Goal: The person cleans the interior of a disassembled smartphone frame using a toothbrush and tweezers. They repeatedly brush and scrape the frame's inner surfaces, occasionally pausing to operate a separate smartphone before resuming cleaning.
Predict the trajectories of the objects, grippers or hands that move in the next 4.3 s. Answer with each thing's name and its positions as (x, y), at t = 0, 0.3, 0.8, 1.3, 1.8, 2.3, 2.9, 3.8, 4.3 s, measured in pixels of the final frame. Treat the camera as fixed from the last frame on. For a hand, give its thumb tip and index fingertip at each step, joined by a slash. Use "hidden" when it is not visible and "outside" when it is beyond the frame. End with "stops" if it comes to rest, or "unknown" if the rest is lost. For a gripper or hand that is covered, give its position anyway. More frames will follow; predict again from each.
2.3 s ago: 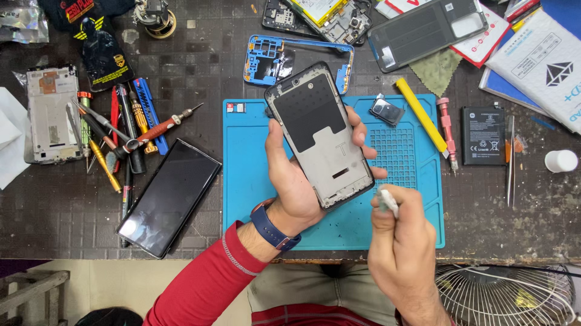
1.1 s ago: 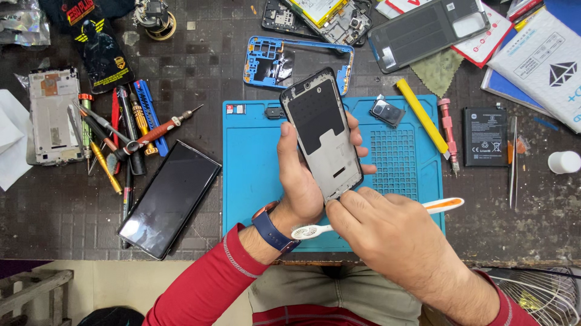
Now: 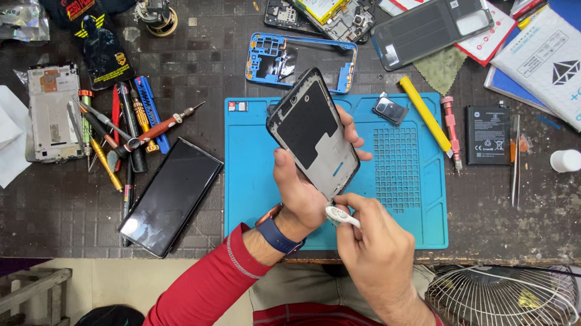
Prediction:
black and silver phone frame: (314, 136) (314, 138) (317, 143) (318, 143) (314, 138) (313, 137) (316, 138) (333, 145) (334, 147)
white and orange toothbrush: (358, 224) (352, 222) (355, 213) (358, 212) (416, 231) (420, 225) (409, 216) (411, 246) (410, 239)
left hand: (275, 152)/(343, 124) (281, 162)/(339, 124) (288, 172)/(337, 123) (288, 170)/(340, 128) (258, 143)/(344, 121) (254, 125)/(346, 124) (265, 123)/(352, 118) (295, 125)/(360, 135) (296, 125)/(359, 138)
right hand: (346, 214)/(345, 198) (339, 217)/(344, 203) (344, 208)/(347, 196) (348, 209)/(347, 196) (395, 218)/(396, 211) (412, 228)/(421, 202) (401, 219)/(403, 189) (387, 227)/(373, 185) (385, 223)/(371, 182)

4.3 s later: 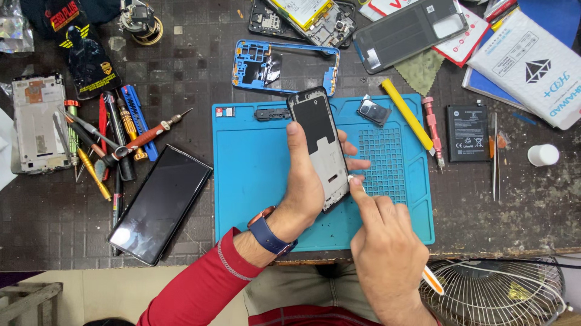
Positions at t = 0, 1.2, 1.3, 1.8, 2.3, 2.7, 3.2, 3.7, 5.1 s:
white and orange toothbrush: (397, 235) (416, 241) (415, 240) (398, 236) (402, 222) (395, 223) (373, 217) (440, 214) (532, 156)
metal tweezers: (496, 158) (496, 158) (496, 158) (496, 158) (496, 158) (496, 158) (496, 158) (496, 158) (522, 215)
left hand: (282, 128)/(345, 139) (289, 125)/(348, 141) (290, 125)/(349, 141) (288, 122)/(351, 143) (284, 120)/(352, 142) (279, 118)/(352, 140) (277, 117)/(355, 136) (265, 121)/(351, 139) (329, 169)/(342, 130)
right hand: (372, 220)/(357, 181) (400, 227)/(390, 191) (399, 227)/(390, 192) (372, 224)/(359, 194) (394, 217)/(389, 188) (366, 214)/(363, 199) (360, 209)/(356, 197) (422, 201)/(412, 202) (494, 216)/(497, 208)

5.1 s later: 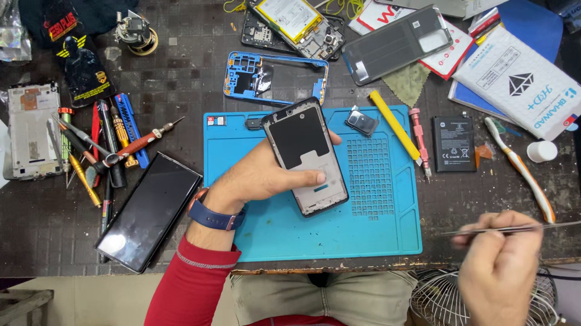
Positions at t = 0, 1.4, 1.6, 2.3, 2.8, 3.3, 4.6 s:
black and silver phone frame: (305, 157) (311, 161) (311, 162) (311, 160) (311, 161) (312, 161) (311, 172)
metal tweezers: (513, 229) (402, 210) (404, 210) (393, 211) (370, 217) (341, 218) (395, 230)
left hand: (321, 180)/(334, 141) (326, 186)/(338, 149) (326, 186)/(337, 150) (325, 183)/(337, 149) (325, 184)/(335, 149) (325, 183)/(334, 150) (319, 191)/(318, 171)
right hand: (486, 229)/(489, 222) (375, 209)/(381, 204) (378, 209)/(383, 203) (372, 210)/(374, 203) (347, 218)/(347, 201) (344, 221)/(352, 219) (373, 227)/(378, 218)

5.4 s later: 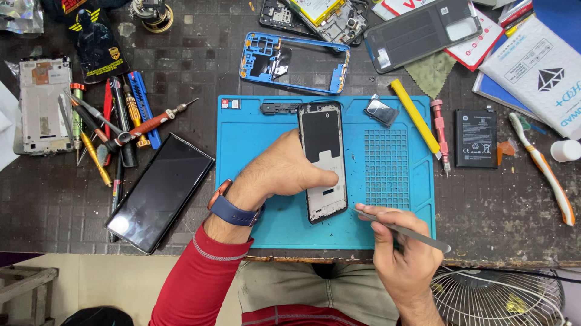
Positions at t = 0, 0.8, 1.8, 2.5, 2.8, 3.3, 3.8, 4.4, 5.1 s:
black and silver phone frame: (323, 161) (323, 161) (322, 159) (322, 162) (322, 163) (322, 162) (323, 163) (329, 219) (342, 180)
metal tweezers: (401, 229) (392, 231) (397, 214) (427, 209) (370, 223) (346, 216) (379, 198) (429, 198) (436, 187)
left hand: (334, 181)/(332, 158) (332, 181)/(331, 158) (332, 180)/(333, 156) (332, 182)/(343, 152) (333, 183)/(344, 152) (333, 181)/(342, 151) (333, 184)/(344, 154) (318, 243)/(332, 224) (332, 194)/(336, 165)
right hand: (375, 219)/(382, 211) (369, 217)/(373, 212) (372, 208)/(378, 203) (399, 212)/(399, 207) (351, 222)/(353, 206) (342, 223)/(347, 211) (371, 197)/(370, 192) (402, 198)/(405, 185) (407, 184)/(412, 178)

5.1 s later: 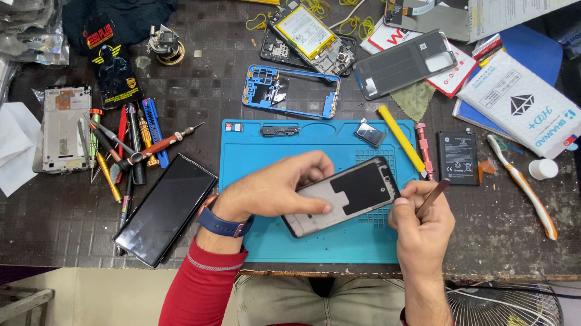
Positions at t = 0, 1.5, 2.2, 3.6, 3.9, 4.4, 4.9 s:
black and silver phone frame: (338, 197) (309, 186) (315, 186) (315, 185) (314, 185) (315, 186) (324, 180)
metal tweezers: (427, 203) (426, 200) (375, 200) (368, 191) (365, 167) (371, 146) (477, 167)
left hand: (329, 210)/(331, 182) (322, 164)/(316, 148) (326, 162)/(320, 150) (326, 161)/(318, 150) (327, 162)/(320, 150) (326, 163)/(319, 151) (336, 154)/(340, 153)
right hand: (400, 200)/(404, 194) (406, 200)/(403, 187) (355, 213)/(360, 201) (349, 202)/(357, 191) (349, 178)/(358, 167) (351, 164)/(358, 151) (460, 179)/(476, 163)

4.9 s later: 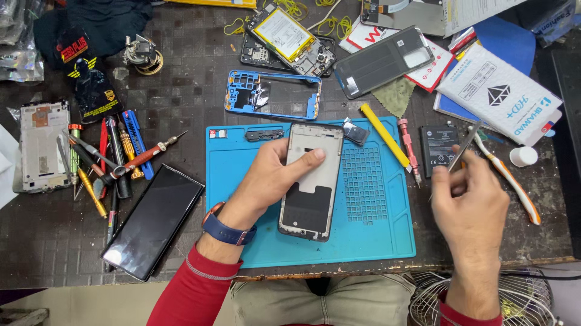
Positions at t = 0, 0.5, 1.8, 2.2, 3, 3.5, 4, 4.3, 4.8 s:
black and silver phone frame: (310, 181) (301, 171) (309, 189) stops
white and orange toothbrush: (508, 175) (509, 174) (362, 240) (364, 228) (366, 227) (358, 258) (357, 253) (363, 285) (358, 253)
metal tweezers: (457, 158) (456, 173) stops
left hand: (320, 154)/(325, 153) (305, 142)/(315, 133) (322, 164)/(327, 162) (323, 165)/(328, 160) (329, 168)/(329, 161) (326, 167)/(332, 164) stops
right hand: (443, 170)/(457, 154) (513, 190)/(522, 190) (365, 261)/(356, 229) (370, 253)/(355, 218) (370, 254)/(359, 219) (359, 276)/(345, 238) (358, 275)/(348, 239) (367, 299)/(356, 265) (359, 269)/(349, 237)

